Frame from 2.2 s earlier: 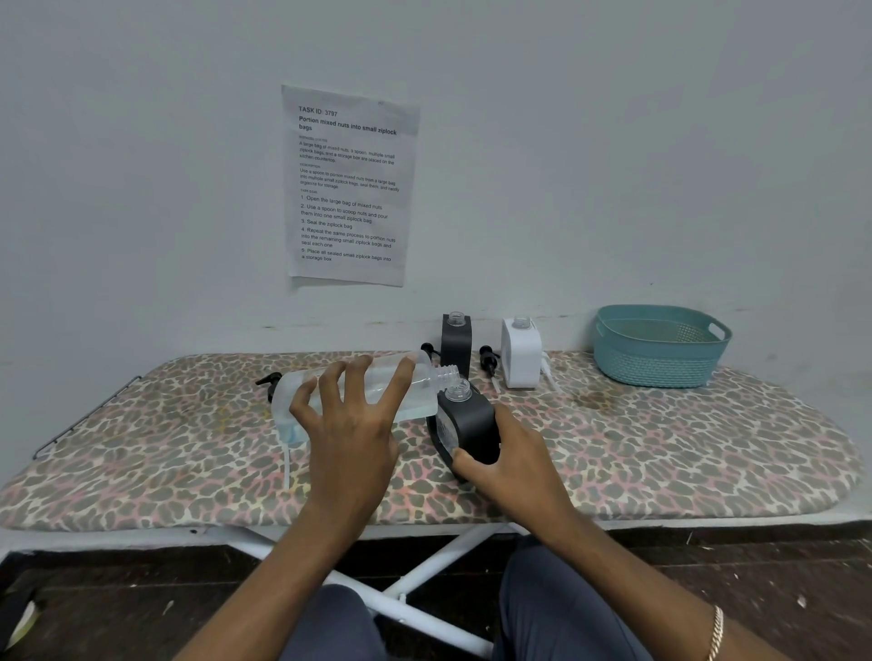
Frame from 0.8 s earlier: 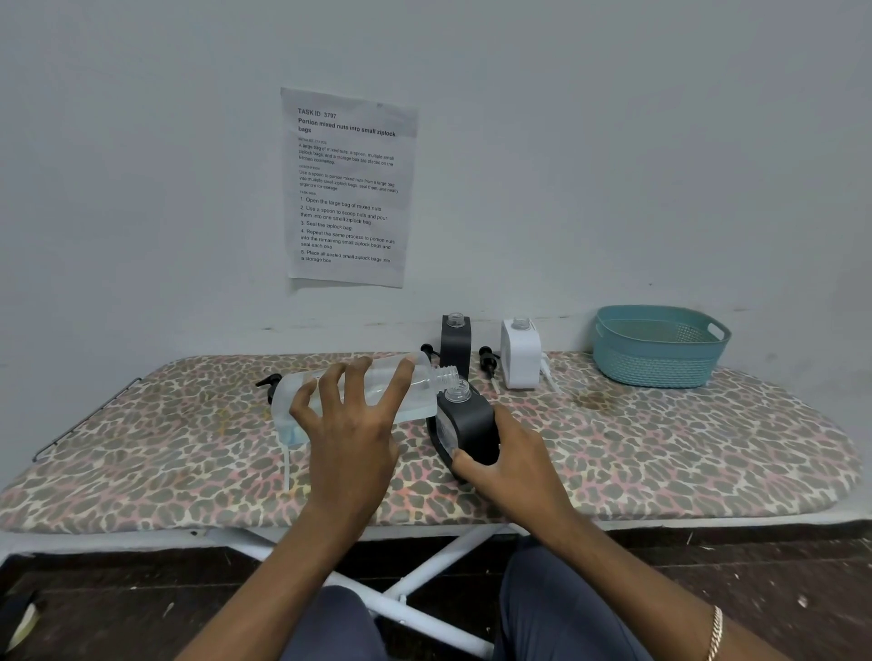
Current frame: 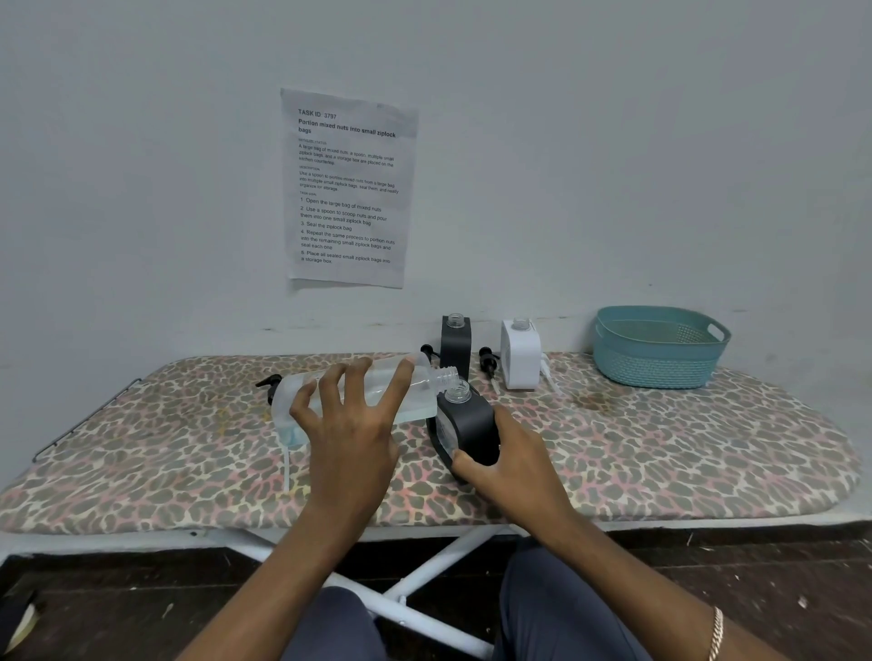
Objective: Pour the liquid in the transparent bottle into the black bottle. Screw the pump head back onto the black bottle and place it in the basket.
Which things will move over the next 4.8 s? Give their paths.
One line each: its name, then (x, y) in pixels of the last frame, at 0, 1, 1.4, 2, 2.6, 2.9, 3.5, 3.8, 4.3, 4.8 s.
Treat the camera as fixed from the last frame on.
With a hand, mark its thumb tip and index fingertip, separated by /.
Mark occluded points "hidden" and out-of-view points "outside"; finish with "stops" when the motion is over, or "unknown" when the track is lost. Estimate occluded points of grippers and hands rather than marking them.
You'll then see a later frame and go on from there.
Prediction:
large transparent bottle: (361, 395) (362, 388) (349, 385) (343, 396) stops
black dispenser bottle: (465, 428) (464, 420) (464, 422) (460, 427) (455, 426) (455, 428) (444, 429) stops
black pump head: (426, 350) (426, 350) (426, 350) (426, 350) (426, 350) (426, 350) (426, 350) (426, 350) (426, 350) (394, 347)
left hand: (357, 444)/(395, 366) (385, 417)/(365, 349) (371, 390)/(323, 354) (373, 394)/(323, 379) (397, 385)/(329, 364) (456, 427)/(416, 396) (473, 458)/(433, 399) (461, 463)/(434, 402) (456, 461)/(437, 425) (456, 459)/(435, 426)
right hand: (453, 454)/(469, 431) (459, 438)/(470, 410) (460, 438)/(469, 408) (454, 448)/(468, 419) (434, 448)/(462, 429) (488, 404)/(475, 442) (499, 366)/(492, 405) (429, 294)/(442, 312) (400, 355)/(406, 352) (398, 343)/(397, 337)

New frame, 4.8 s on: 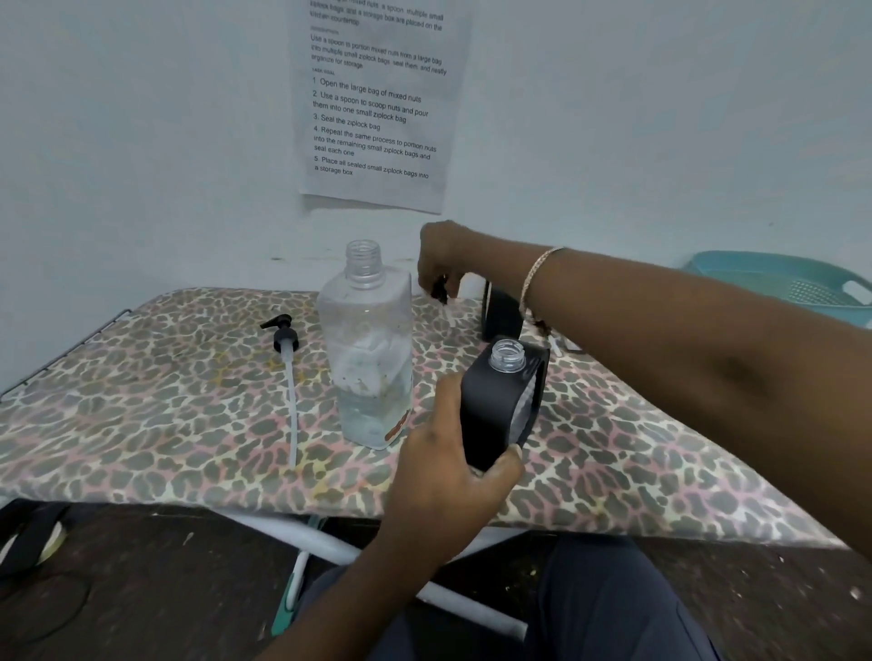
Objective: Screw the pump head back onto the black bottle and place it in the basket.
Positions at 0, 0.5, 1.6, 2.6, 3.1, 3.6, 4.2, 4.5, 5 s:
black pump head: (440, 289) (520, 170) (521, 336) stops
right hand: (435, 284)/(435, 276) (518, 194)/(528, 172) (519, 365)/(526, 329) (511, 372)/(513, 334) (543, 366)/(511, 313) (503, 369)/(533, 343) (518, 369)/(512, 333) (495, 366)/(530, 347) (519, 360)/(501, 329)

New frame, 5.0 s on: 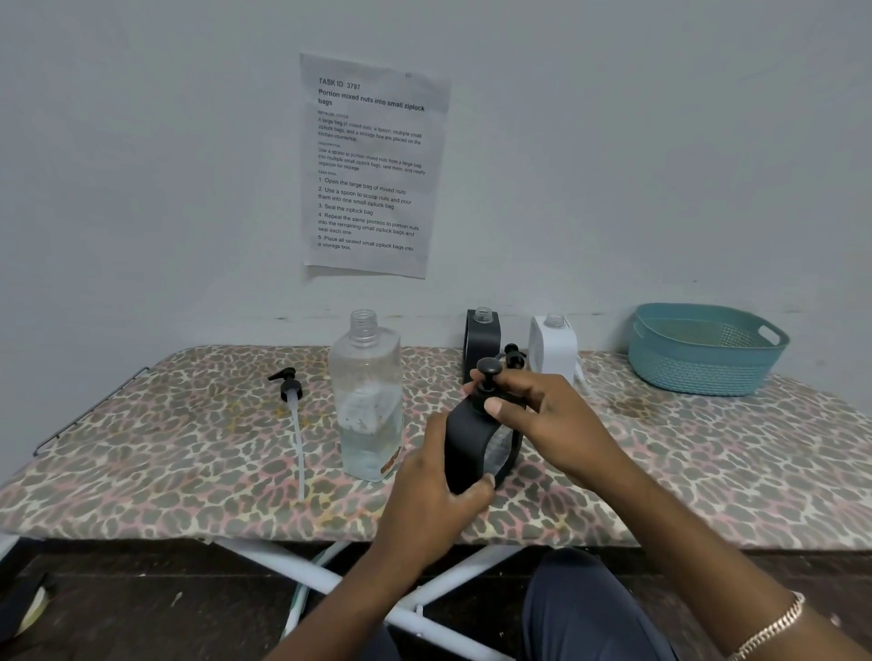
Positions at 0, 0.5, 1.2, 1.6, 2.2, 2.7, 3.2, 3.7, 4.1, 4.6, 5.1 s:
black dispenser bottle: (482, 444) (483, 447) (483, 446) (483, 446) (480, 446) (573, 356) (730, 266) (754, 281) (728, 326) (724, 334) (741, 331)
black pump head: (488, 382) (490, 381) (490, 382) (489, 381) (484, 383) (590, 286) (751, 198) (775, 229) (743, 292) (742, 308) (752, 303)
left hand: (495, 473)/(470, 425) (510, 477)/(474, 419) (514, 479)/(475, 423) (507, 479)/(474, 424) (479, 471)/(469, 411) (553, 375)/(545, 315) (680, 273)/(694, 233) (715, 275)/(737, 246) (711, 317)/(699, 315) (701, 336)/(698, 343) (699, 308)/(697, 295)
right hand: (488, 399)/(472, 375) (488, 402)/(474, 379) (471, 402)/(492, 393) (473, 403)/(491, 387) (479, 417)/(479, 379) (607, 272)/(590, 320) (809, 165)/(758, 222) (776, 272)/(788, 264) (724, 316)/(760, 312) (726, 332)/(745, 324) (739, 311)/(781, 292)

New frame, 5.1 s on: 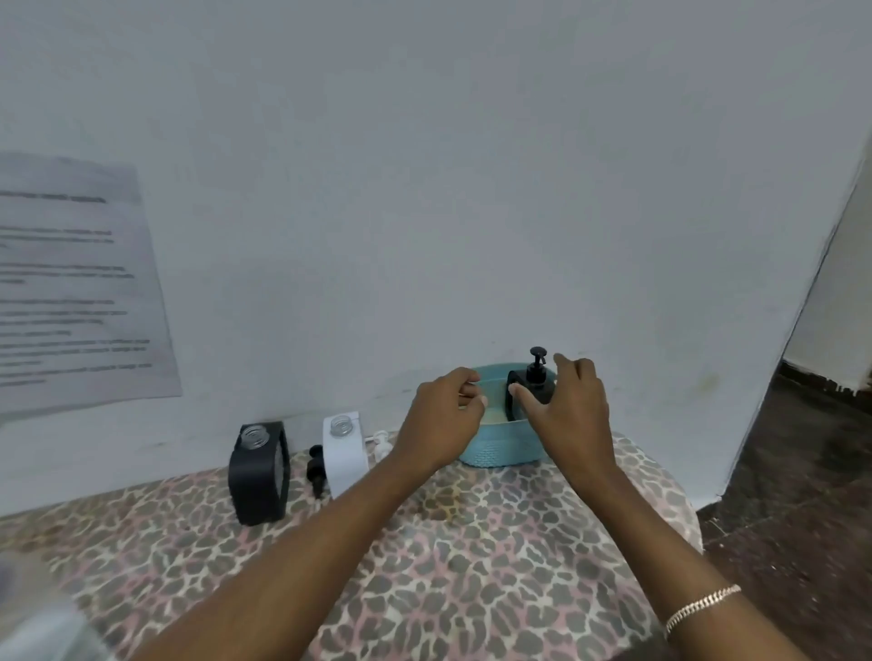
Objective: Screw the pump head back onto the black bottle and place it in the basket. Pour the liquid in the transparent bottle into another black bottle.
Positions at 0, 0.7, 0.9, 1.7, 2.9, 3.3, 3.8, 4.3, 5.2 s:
large transparent bottle: (34, 620) (34, 620) (34, 620) (29, 643) (152, 606) (151, 601) (148, 591) (147, 583) (144, 569)
black dispenser bottle: (259, 472) (259, 472) (259, 472) (252, 469) (279, 631) (281, 635) (282, 630) stops
left hand: (478, 394)/(479, 376) (234, 549)/(224, 501) (83, 642)/(71, 606) outside outside/(112, 580) outside/(144, 557) outside/(156, 550) (148, 655)/(161, 544) (118, 649)/(162, 539)
right hand: (517, 388)/(551, 361) (272, 511)/(323, 446) (216, 530)/(267, 477) (229, 490)/(268, 470) (264, 659)/(282, 618) outside/(281, 621) outside/(286, 619) (267, 659)/(288, 625) (268, 659)/(296, 610)

